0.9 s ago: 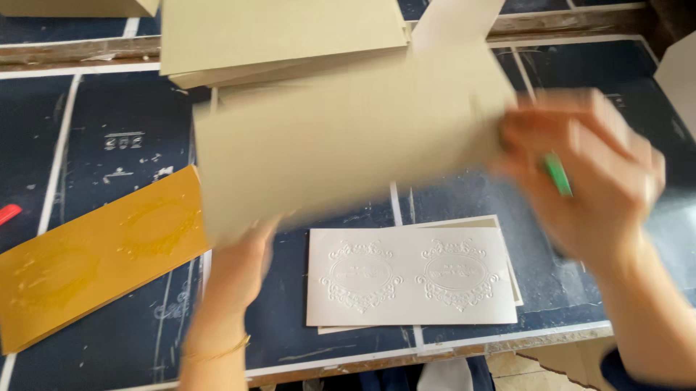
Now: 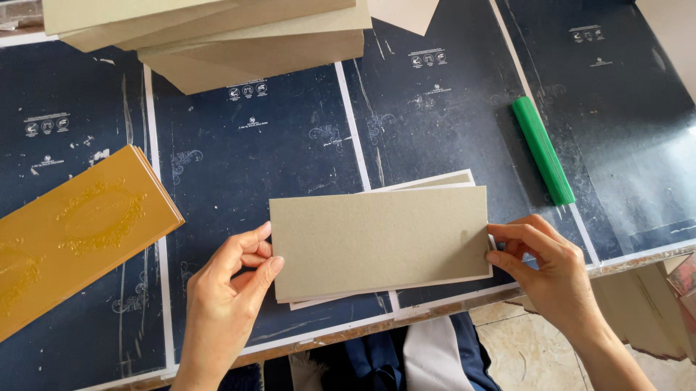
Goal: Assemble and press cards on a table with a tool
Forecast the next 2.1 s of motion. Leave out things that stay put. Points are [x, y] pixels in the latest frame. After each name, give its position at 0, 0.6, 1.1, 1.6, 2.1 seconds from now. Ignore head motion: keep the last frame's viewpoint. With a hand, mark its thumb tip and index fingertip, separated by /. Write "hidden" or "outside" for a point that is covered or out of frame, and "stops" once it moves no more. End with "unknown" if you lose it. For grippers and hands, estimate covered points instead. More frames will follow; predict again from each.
left hand: [277, 264]/[272, 230] [278, 268]/[279, 240] [288, 265]/[281, 231] [289, 270]/[288, 233] [290, 270]/[288, 233]
right hand: [491, 258]/[489, 233] [495, 254]/[490, 233] [500, 240]/[492, 218] [492, 240]/[481, 216] [501, 262]/[495, 238]

